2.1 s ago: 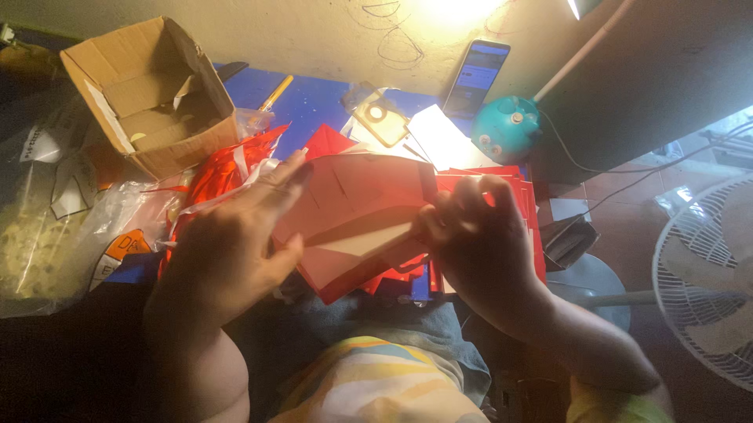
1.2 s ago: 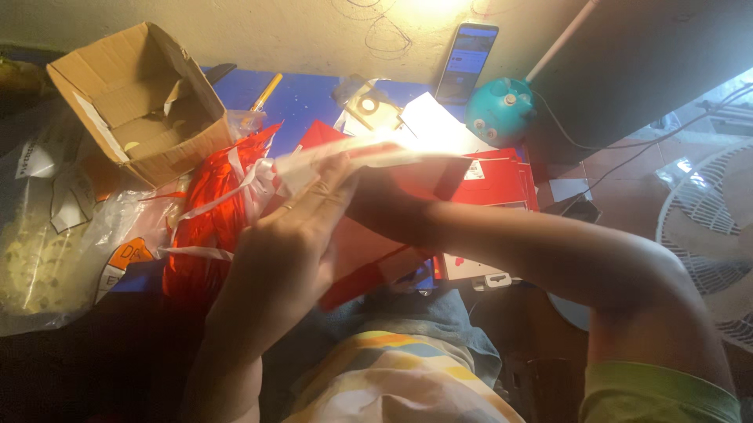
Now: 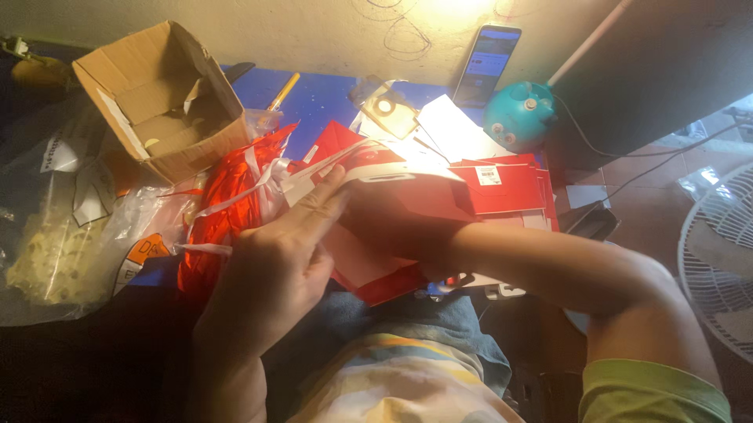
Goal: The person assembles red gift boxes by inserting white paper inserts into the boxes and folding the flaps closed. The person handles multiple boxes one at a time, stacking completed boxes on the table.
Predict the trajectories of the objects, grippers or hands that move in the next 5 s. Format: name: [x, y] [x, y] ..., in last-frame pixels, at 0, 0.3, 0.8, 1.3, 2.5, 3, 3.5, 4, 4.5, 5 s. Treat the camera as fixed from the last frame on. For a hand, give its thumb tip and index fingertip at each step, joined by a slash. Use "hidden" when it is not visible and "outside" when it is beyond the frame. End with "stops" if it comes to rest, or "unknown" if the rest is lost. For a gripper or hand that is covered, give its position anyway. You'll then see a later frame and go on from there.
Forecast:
red and white gift bag with backpack print: [376, 217] [356, 225] [376, 198] [368, 208] [377, 218] [397, 232] [496, 226] [506, 219] stops
red gift bag with gold hearts: hidden [352, 158] [352, 158] [352, 158] [352, 158] [352, 158] [352, 158] [352, 158] [355, 193] [387, 203]
left hand: [317, 245]/[344, 183] [271, 231]/[291, 187] [291, 283]/[279, 192] [328, 254]/[313, 224] [306, 243]/[306, 228] [322, 258]/[340, 245] [415, 268]/[431, 253] [407, 262]/[385, 216] [393, 248]/[386, 225] [343, 207]/[344, 194]
right hand: [381, 251]/[346, 228] [430, 256]/[417, 228] [409, 241]/[450, 153] [402, 236]/[403, 205] [422, 214]/[421, 209] [440, 212]/[439, 193] [535, 215]/[540, 199] [445, 221]/[464, 195] [429, 232]/[430, 218] [368, 242]/[370, 237]

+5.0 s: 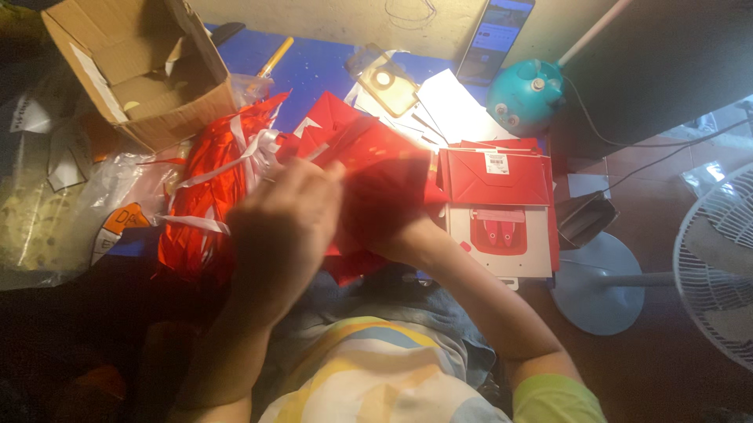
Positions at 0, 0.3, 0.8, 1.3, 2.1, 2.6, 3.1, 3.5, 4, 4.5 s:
red gift bag with gold hearts: [365, 188] [343, 194] [346, 218] [356, 213] [371, 221] [372, 210] [371, 198] [361, 186] [360, 198] [382, 182]
white paper insert: hidden hidden [443, 102] [443, 102] [442, 102] [440, 87] [451, 42] [308, 199] [343, 233] hidden
left hand: [332, 186]/[333, 172] [279, 154]/[285, 136] [299, 181]/[307, 161] [317, 189]/[320, 171] [327, 195]/[332, 179] [321, 190]/[330, 166] [341, 195]/[327, 141] [353, 208]/[344, 131] [334, 247]/[320, 123] [325, 221]/[355, 195]
right hand: [361, 222]/[363, 218] [339, 225]/[331, 215] [460, 116]/[471, 104] [439, 149]/[471, 101] [442, 146]/[458, 108] [442, 136]/[459, 85] [423, 121]/[479, 39] [368, 220]/[361, 160] [409, 228]/[376, 184] [436, 226]/[432, 192]

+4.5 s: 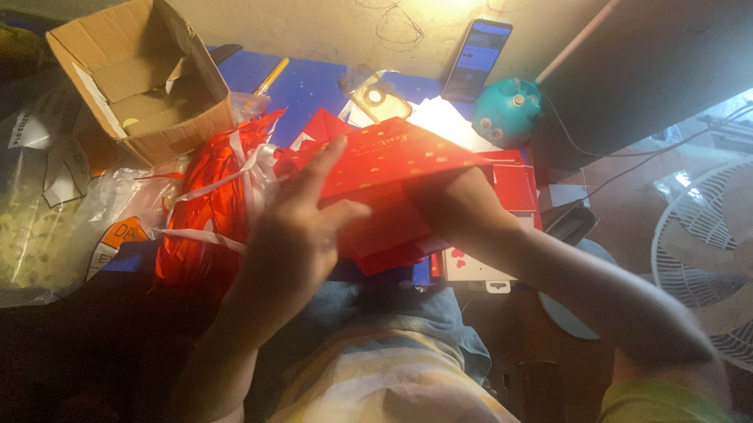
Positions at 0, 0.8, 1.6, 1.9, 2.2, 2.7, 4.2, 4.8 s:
red gift bag with gold hearts: [382, 188] [392, 190] [394, 198] [394, 200] [383, 204] [378, 172] [362, 184] [355, 165]
left hand: [324, 229]/[353, 204] [325, 205]/[352, 150] [333, 224]/[360, 189] [331, 228]/[360, 191] [290, 206]/[315, 162] [301, 226]/[271, 140] [323, 219]/[312, 167] [314, 201]/[306, 183]
right hand: [429, 234]/[423, 202] [395, 247]/[364, 214] [391, 240]/[362, 213] [390, 239]/[363, 218] [364, 245]/[331, 227] [434, 224]/[464, 162] [405, 211]/[413, 166] [407, 202]/[407, 178]

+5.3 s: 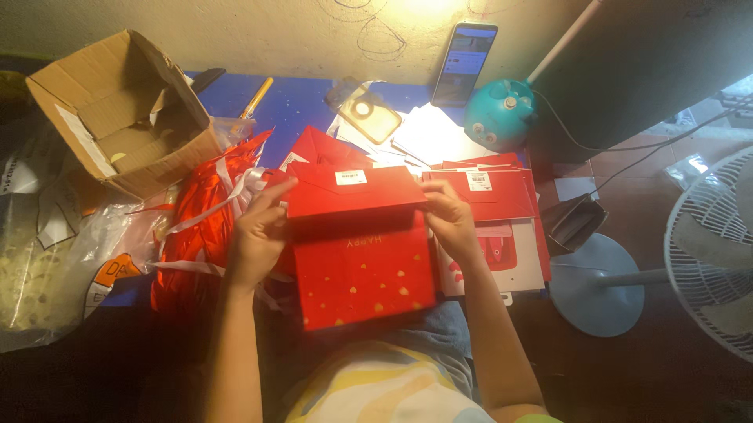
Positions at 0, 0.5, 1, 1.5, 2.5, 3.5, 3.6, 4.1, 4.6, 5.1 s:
red gift bag with gold hearts: [359, 244] [372, 245] [432, 222] [480, 231] stops
red gift bag with gold hearts: [285, 241] [285, 241] [285, 241] [285, 241] [285, 241] [285, 241] [285, 241] [285, 241] [285, 241] [329, 219]
left hand: [288, 224]/[301, 207] [289, 235]/[305, 239] [346, 244]/[363, 236] [452, 266]/[452, 227] [437, 246]/[423, 198] [422, 236]/[417, 200] [426, 235]/[420, 199] [410, 250]/[375, 206] [403, 244]/[378, 209] [378, 223]/[372, 230]
right hand: [420, 210]/[411, 199] [422, 205]/[417, 203] [470, 205]/[477, 179] [506, 208]/[525, 188] [451, 212]/[469, 188] [441, 209]/[462, 184] [445, 207]/[466, 182] [453, 205]/[472, 181] [454, 207]/[473, 183] [423, 234]/[408, 221]

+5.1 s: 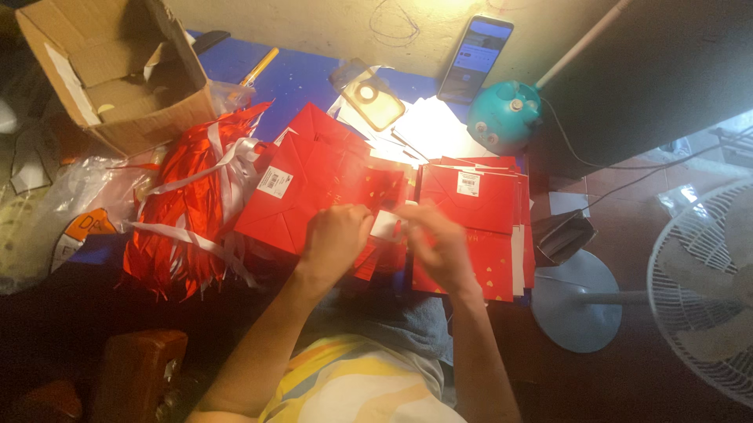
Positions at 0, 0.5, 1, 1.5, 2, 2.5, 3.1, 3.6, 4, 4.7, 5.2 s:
red gift bag with gold hearts: [320, 200] [323, 189] [324, 189] [324, 193] [325, 192] [326, 195] [323, 209] [328, 222] [322, 228] [332, 218] [361, 222]
white paper insert: hidden hidden hidden [423, 132] [423, 131] [425, 130] [428, 131] [424, 130] [417, 130] [365, 196] hidden
left hand: [370, 213]/[362, 220] [266, 175]/[263, 158] [290, 184]/[287, 164] [283, 190]/[280, 167] [281, 199]/[280, 175] [282, 193]/[283, 173] [282, 193]/[281, 174] [279, 197]/[276, 176] [268, 194]/[265, 175] [299, 158]/[298, 144] [351, 143]/[346, 142]
right hand: [413, 230]/[400, 215] [336, 237]/[333, 226] [428, 176]/[429, 182] [425, 166]/[448, 141] [443, 146]/[458, 124] [455, 131]/[460, 129] [464, 133]/[465, 129] [459, 127]/[458, 122] [460, 126]/[457, 121] [433, 196]/[421, 190] [355, 194]/[354, 190]

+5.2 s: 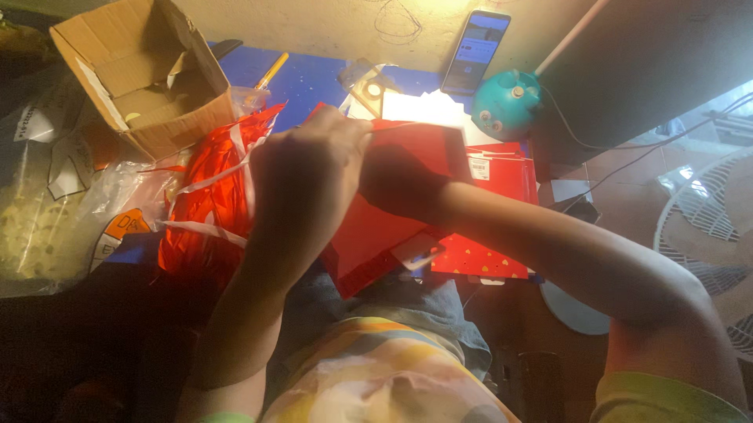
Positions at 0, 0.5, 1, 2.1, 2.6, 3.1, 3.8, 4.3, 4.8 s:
red gift bag with gold hearts: [382, 206] [373, 191] [371, 193] [368, 185] [333, 164] [336, 170] [356, 175] [491, 220] [480, 213]
left hand: [367, 134]/[362, 134] [348, 123]/[342, 117] [340, 133]/[336, 125] [295, 177]/[265, 129] [279, 193]/[254, 160] [296, 201]/[276, 161] [301, 193]/[304, 182] [409, 219]/[424, 207] [436, 226]/[439, 222]
right hand: [367, 188]/[366, 184] [361, 182]/[354, 175] [356, 232]/[343, 225] [477, 177]/[448, 139] [422, 198]/[411, 156] [379, 206]/[396, 168] [421, 196]/[415, 190] [518, 223]/[532, 205] [558, 230]/[550, 218]

